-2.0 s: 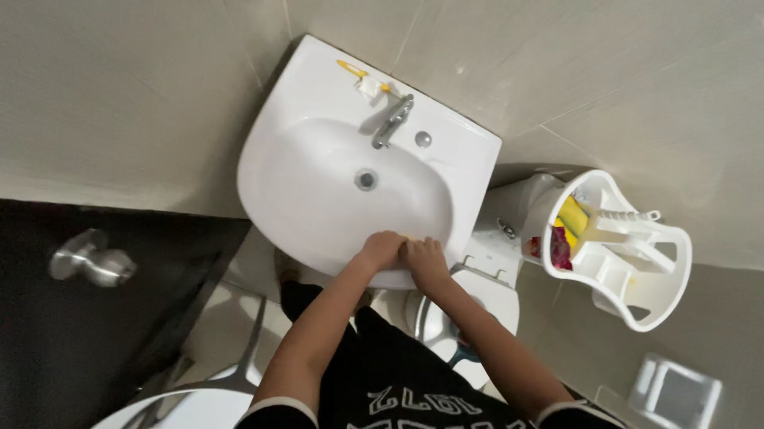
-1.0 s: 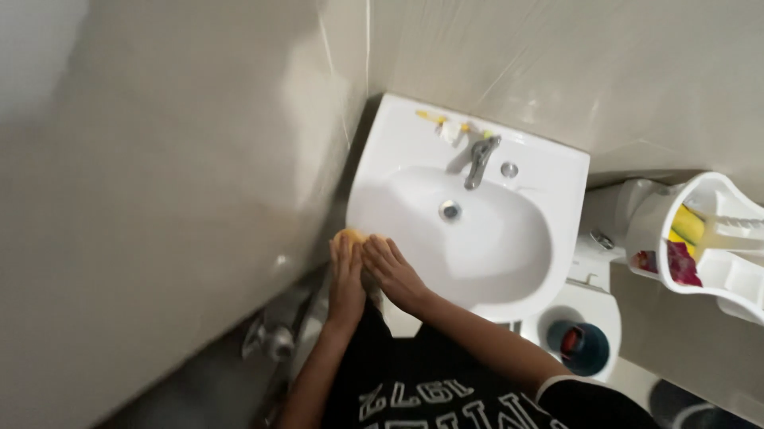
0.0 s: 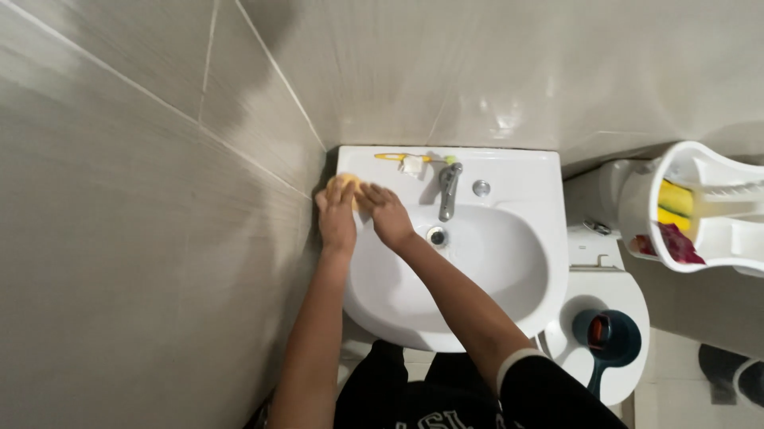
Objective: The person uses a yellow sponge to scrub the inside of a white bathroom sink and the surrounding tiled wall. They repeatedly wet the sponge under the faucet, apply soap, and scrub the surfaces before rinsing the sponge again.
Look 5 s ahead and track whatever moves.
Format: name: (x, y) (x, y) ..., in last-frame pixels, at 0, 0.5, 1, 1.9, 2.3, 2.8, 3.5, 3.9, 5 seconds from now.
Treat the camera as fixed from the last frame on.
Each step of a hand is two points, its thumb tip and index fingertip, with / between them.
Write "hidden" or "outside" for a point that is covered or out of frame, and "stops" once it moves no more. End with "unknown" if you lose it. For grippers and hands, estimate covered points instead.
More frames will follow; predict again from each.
yellow peanut-shaped sponge: (347, 191) (370, 198) (380, 176) (370, 190) (371, 208) (418, 247) (412, 266) (416, 265) (423, 280)
round chrome drain stopper: (480, 188) (480, 188) (480, 188) (480, 188) (480, 188) (482, 207) (435, 240) stops
left hand: (348, 199)/(351, 184) (353, 180)/(324, 168) (377, 197)/(380, 172) (359, 207)/(368, 181) (360, 221)/(365, 200) (406, 260)/(409, 242) (401, 285)/(407, 265) (405, 284)/(413, 263) (415, 288)/(422, 273)
right hand: (372, 208)/(355, 197) (417, 196)/(415, 187) (397, 205)/(388, 178) (383, 211)/(378, 192) (461, 243)/(459, 234) (475, 211)/(481, 203) (438, 241)/(440, 236) (440, 236)/(444, 234) (463, 190)/(455, 157)

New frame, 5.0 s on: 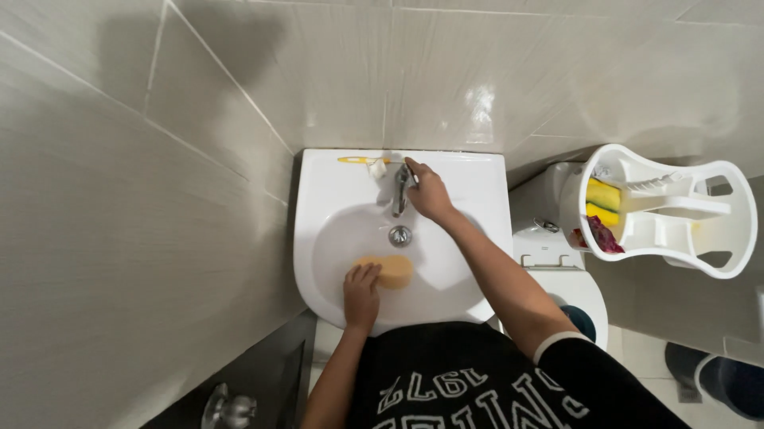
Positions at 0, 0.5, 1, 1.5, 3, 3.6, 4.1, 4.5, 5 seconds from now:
yellow peanut-shaped sponge: (382, 272) (389, 280) (375, 280) (372, 273) (393, 253) (394, 245) (397, 244) stops
small white soap sachet: (377, 169) (377, 169) (374, 181) (392, 229) (407, 233) (408, 235) (413, 231) (414, 228) (411, 234)
left hand: (375, 280)/(381, 266) (378, 272)/(381, 267) (366, 271)/(368, 266) (362, 248)/(360, 259) (397, 244)/(390, 236) (393, 238)/(390, 226) (400, 236)/(394, 226) (400, 237)/(392, 224) (396, 231)/(389, 217)
right hand: (415, 188)/(407, 158) (395, 180)/(389, 174) (368, 186)/(370, 180) (389, 229)/(390, 225) (397, 242)/(401, 223) (403, 236)/(406, 228) (410, 230)/(411, 226) (411, 231)/(413, 227) (409, 240)/(405, 226)

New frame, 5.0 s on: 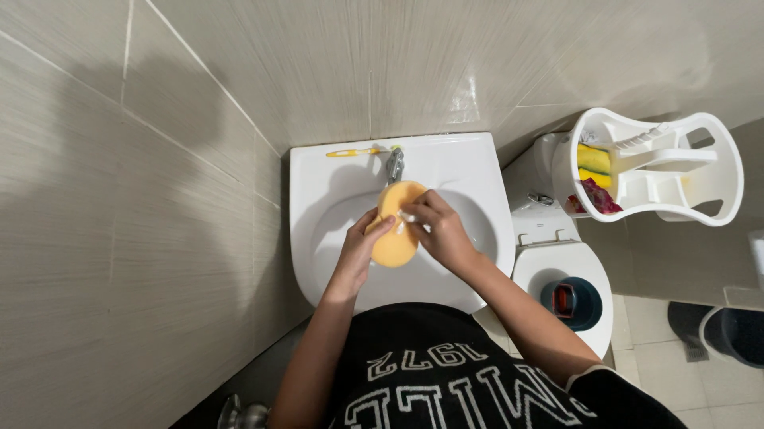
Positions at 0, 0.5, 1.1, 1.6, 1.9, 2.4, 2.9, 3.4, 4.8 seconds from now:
yellow peanut-shaped sponge: (398, 224) (394, 224) (396, 227) (391, 224) (397, 214) (404, 217) (401, 217) (397, 218) (362, 226)
small white soap sachet: (412, 218) (413, 210) (410, 211) (418, 203) (416, 209) (417, 211) (407, 226) (409, 219) (442, 159)
left hand: (396, 216)/(387, 205) (391, 215)/(384, 206) (397, 218)/(387, 210) (386, 222)/(379, 208) (394, 221)/(366, 193) (401, 226)/(378, 190) (397, 218)/(372, 192) (397, 220)/(369, 193) (366, 223)/(342, 215)
right hand: (410, 224)/(404, 210) (413, 217)/(409, 203) (402, 220)/(405, 206) (416, 207)/(414, 195) (412, 210)/(411, 203) (416, 209)/(413, 208) (400, 230)/(399, 221) (404, 225)/(407, 218) (385, 173)/(400, 154)

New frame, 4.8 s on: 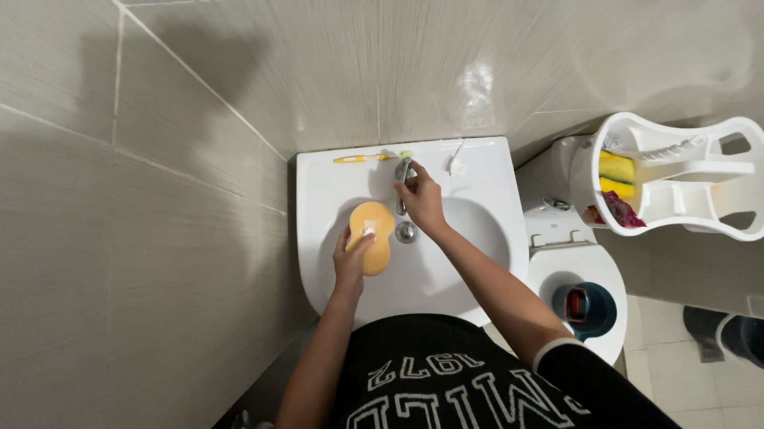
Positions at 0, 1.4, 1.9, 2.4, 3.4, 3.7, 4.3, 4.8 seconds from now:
yellow peanut-shaped sponge: (371, 237) (404, 229) (390, 250) (394, 245) (398, 239) (403, 234) (406, 237) (407, 242)
left hand: (375, 235)/(350, 224) (394, 208)/(397, 215) (389, 225)/(389, 223) (396, 225)/(395, 213) (389, 195)/(411, 209) (409, 218)/(404, 204) (398, 212)/(403, 212) (401, 217)/(403, 209)
right hand: (395, 184)/(410, 163) (443, 196)/(436, 185) (391, 212)/(386, 197) (399, 238)/(390, 212) (403, 227)/(403, 225) (412, 222)/(415, 200) (400, 233)/(409, 193) (417, 232)/(413, 201)

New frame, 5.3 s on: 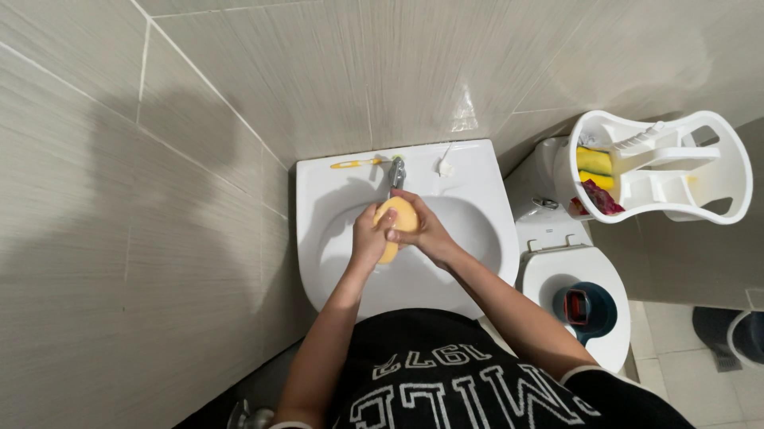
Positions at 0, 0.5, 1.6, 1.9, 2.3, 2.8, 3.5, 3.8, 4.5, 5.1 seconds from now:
left hand: (393, 209)/(390, 205) (397, 217)/(399, 202) (405, 234)/(393, 204) (403, 219)/(399, 220) (398, 229)/(401, 230) (413, 238)/(399, 194) (384, 208)/(397, 213) (409, 207)/(398, 203) (387, 199)/(387, 184) (392, 216)/(386, 210)
right hand: (382, 236)/(393, 191) (402, 219)/(400, 209) (408, 220)/(397, 200) (409, 220)/(397, 202) (401, 227)/(402, 187) (429, 186)/(419, 204) (409, 215)/(405, 207) (416, 200)/(409, 195) (396, 220)/(399, 205) (390, 232)/(398, 201)

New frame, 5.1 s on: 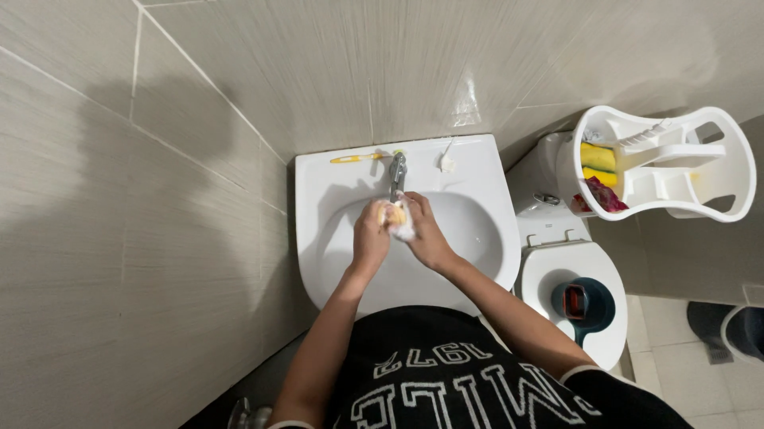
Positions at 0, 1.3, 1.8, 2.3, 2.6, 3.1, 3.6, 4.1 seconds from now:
right hand: (391, 229)/(399, 197) (396, 240)/(395, 229) (393, 224)/(401, 214) (396, 208)/(396, 209) (398, 225)/(401, 202) (397, 218)/(396, 205) (401, 214)/(399, 213) (400, 220)/(409, 201)

